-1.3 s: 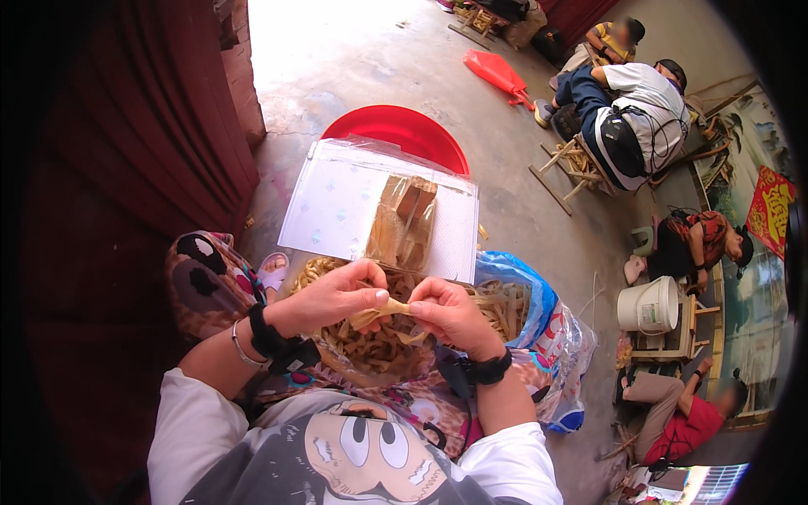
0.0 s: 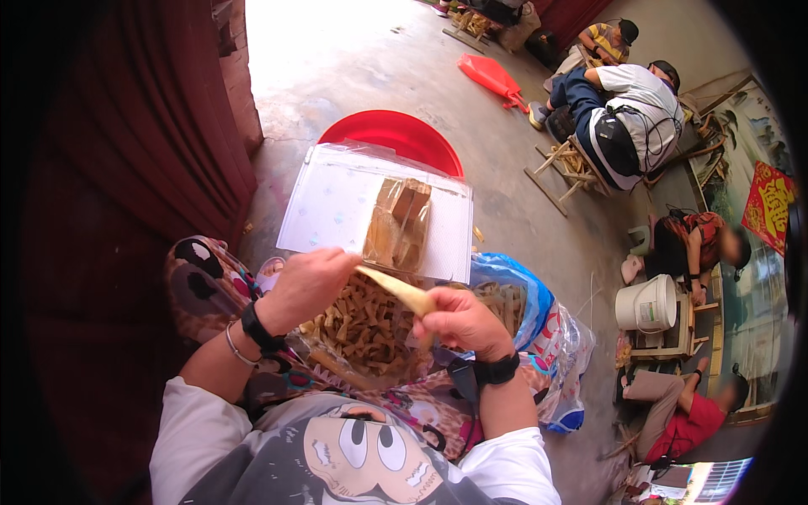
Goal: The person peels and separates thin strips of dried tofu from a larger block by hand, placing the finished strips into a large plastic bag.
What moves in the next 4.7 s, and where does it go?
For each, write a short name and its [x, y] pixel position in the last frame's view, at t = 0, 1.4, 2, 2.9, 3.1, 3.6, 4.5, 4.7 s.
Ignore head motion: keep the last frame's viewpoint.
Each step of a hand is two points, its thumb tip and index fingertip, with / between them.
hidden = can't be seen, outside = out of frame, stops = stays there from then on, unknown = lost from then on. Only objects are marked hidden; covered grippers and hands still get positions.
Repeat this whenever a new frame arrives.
short dried tofu strip: [401, 292] [389, 308] [400, 298] [409, 284] [414, 234] [379, 266] hidden hidden
left hand: [352, 286]/[358, 278] [376, 298]/[374, 293] [370, 289]/[365, 301] [366, 289]/[369, 283] [383, 241]/[384, 235] [364, 271]/[376, 271] [348, 335]/[346, 328] [355, 337]/[356, 327]
right hand: [422, 318]/[408, 304] [396, 320]/[381, 309] [433, 301]/[427, 296] [444, 281]/[430, 266] [443, 246]/[438, 236] [518, 246]/[518, 237] [487, 310]/[487, 310] [517, 287]/[511, 288]

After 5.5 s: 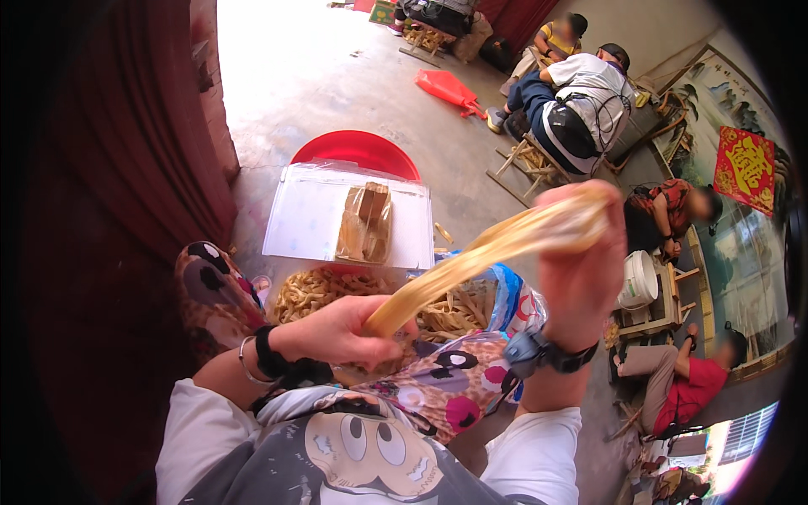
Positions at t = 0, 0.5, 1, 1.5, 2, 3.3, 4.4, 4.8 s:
long dried tofu strip: [477, 259] [401, 297] [379, 272] [372, 294] [377, 270] [366, 287] [368, 278] [362, 294]
left hand: [390, 350]/[406, 328] [355, 301]/[360, 287] [307, 261]/[318, 247] [341, 267]/[347, 252] [371, 318]/[362, 330] [359, 289]/[350, 294] [332, 272]/[328, 285] [350, 284]/[348, 290]
right hand: [603, 226]/[584, 190] [444, 281]/[438, 262] [493, 309]/[495, 291] [394, 321]/[379, 310] [391, 294]/[373, 274] [375, 288]/[368, 296] [389, 275]/[388, 284] [374, 290]/[372, 297]

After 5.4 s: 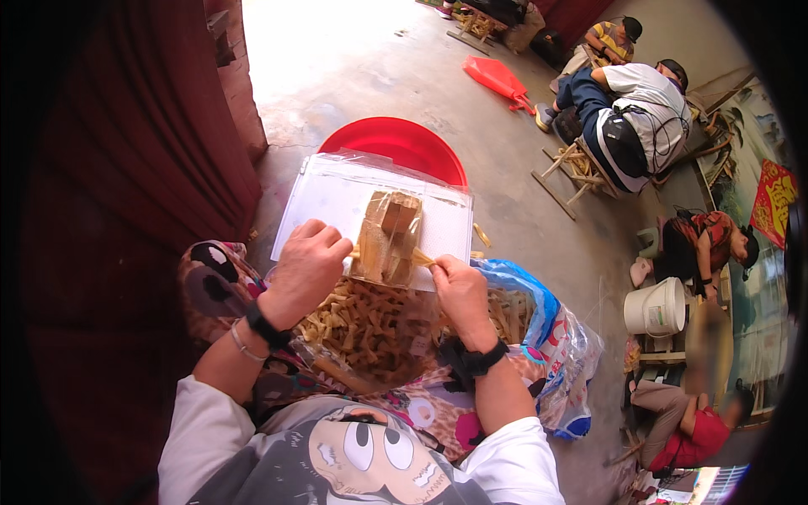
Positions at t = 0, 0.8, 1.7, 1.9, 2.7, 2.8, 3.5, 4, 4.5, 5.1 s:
long dried tofu strip: [420, 259] [395, 300] [392, 317] [393, 308] [391, 315] [392, 278] [399, 287] [400, 307] [391, 312] [404, 309]
left hand: [340, 260]/[351, 247] [381, 312]/[390, 302] [380, 305]/[378, 299] [383, 317]/[371, 316] [363, 304]/[362, 300] [360, 276]/[362, 269] [351, 283]/[358, 274] [386, 316]/[396, 306] [383, 316]/[383, 308] [368, 303]/[363, 312]
right hand: [429, 270]/[429, 263] [395, 310]/[387, 296] [398, 322]/[384, 312] [398, 318]/[385, 316] [412, 316]/[410, 312] [425, 293]/[425, 289] [423, 328]/[410, 315] [406, 307]/[394, 296] [395, 323]/[389, 312] [427, 306]/[427, 308]

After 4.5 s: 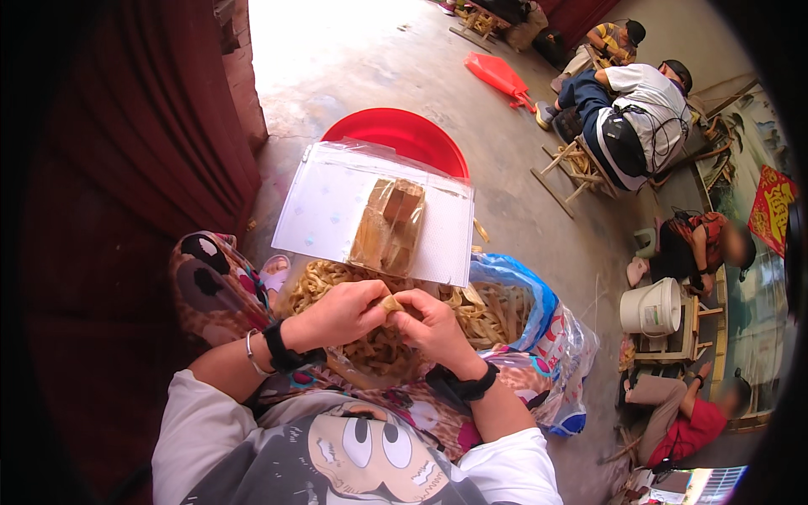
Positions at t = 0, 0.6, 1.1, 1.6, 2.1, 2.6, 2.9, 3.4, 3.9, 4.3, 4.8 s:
long dried tofu strip: [391, 304] [405, 301] [393, 305] [390, 270] [394, 308] [393, 316] [394, 301] [396, 304] [409, 304] [407, 302] [387, 310]
left hand: [383, 309]/[383, 300] [369, 295]/[363, 304] [368, 297]/[368, 294] [357, 275]/[370, 266] [376, 298]/[380, 304] [388, 311]/[393, 299] [386, 304]/[387, 291] [388, 319]/[382, 302] [365, 278]/[366, 295] [374, 308]/[386, 298] [359, 299]/[359, 294]
right hand: [395, 315]/[389, 304] [429, 298]/[428, 301] [409, 306]/[408, 302] [409, 284]/[406, 289] [399, 320]/[388, 297] [401, 308]/[393, 294] [398, 309]/[389, 296] [408, 302]/[389, 294] [431, 290]/[429, 288] [430, 287]/[428, 284] [410, 308]/[406, 302]

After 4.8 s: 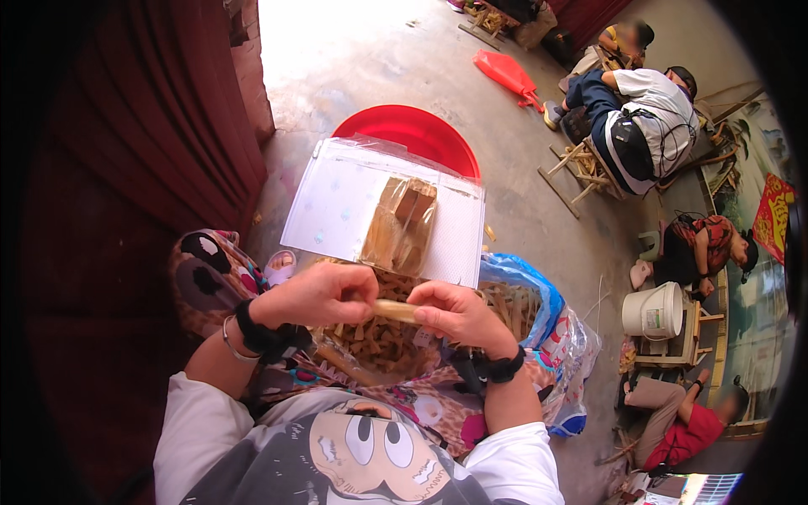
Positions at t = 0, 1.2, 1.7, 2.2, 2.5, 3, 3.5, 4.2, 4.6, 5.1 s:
long dried tofu strip: [396, 311] [411, 295] [403, 310] [402, 303] [408, 311] [403, 310] [398, 287] [437, 260] [388, 289] [417, 287]
left hand: [369, 299]/[369, 293] [398, 313]/[407, 296] [388, 307]/[392, 298] [393, 309]/[383, 300] [382, 284]/[386, 292] [382, 308]/[393, 299] [367, 279]/[367, 274] [362, 254]/[374, 242] [357, 262]/[368, 250] [396, 297]/[402, 294]
right hand: [420, 309]/[416, 302] [413, 312]/[403, 293] [401, 314]/[397, 295] [422, 303]/[409, 292] [429, 299]/[426, 297] [430, 300]/[425, 300] [425, 298]/[424, 293] [450, 263]/[452, 258] [417, 321]/[405, 320] [418, 302]/[407, 293]

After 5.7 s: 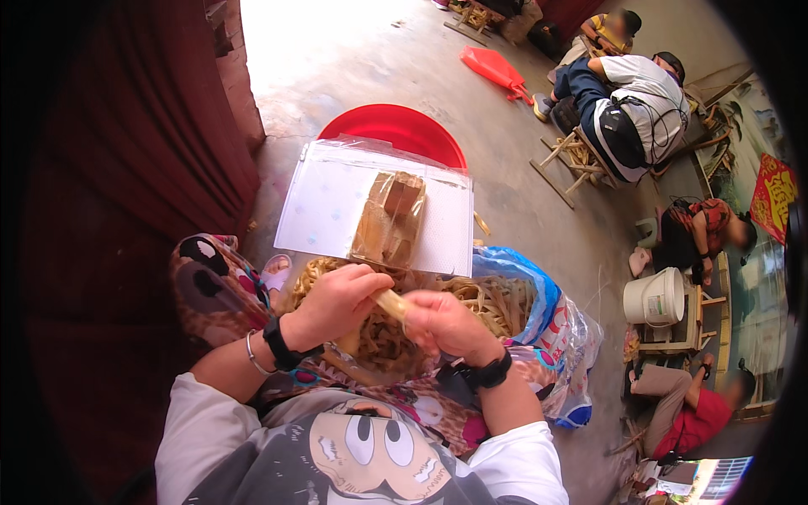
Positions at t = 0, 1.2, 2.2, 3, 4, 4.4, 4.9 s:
long dried tofu strip: [393, 304] [392, 305] [387, 306] [388, 304] [403, 275] [402, 288] [396, 303]
left hand: [380, 296]/[391, 284] [386, 308]/[391, 295] [379, 287]/[385, 294] [367, 301]/[365, 299] [375, 313]/[372, 314] [387, 300]/[403, 285] [389, 301]/[391, 291]
right hand: [410, 309]/[400, 315] [401, 303]/[394, 294] [409, 300]/[405, 303] [406, 302]/[402, 301] [415, 310]/[397, 274] [403, 298]/[397, 279] [404, 294]/[396, 284]

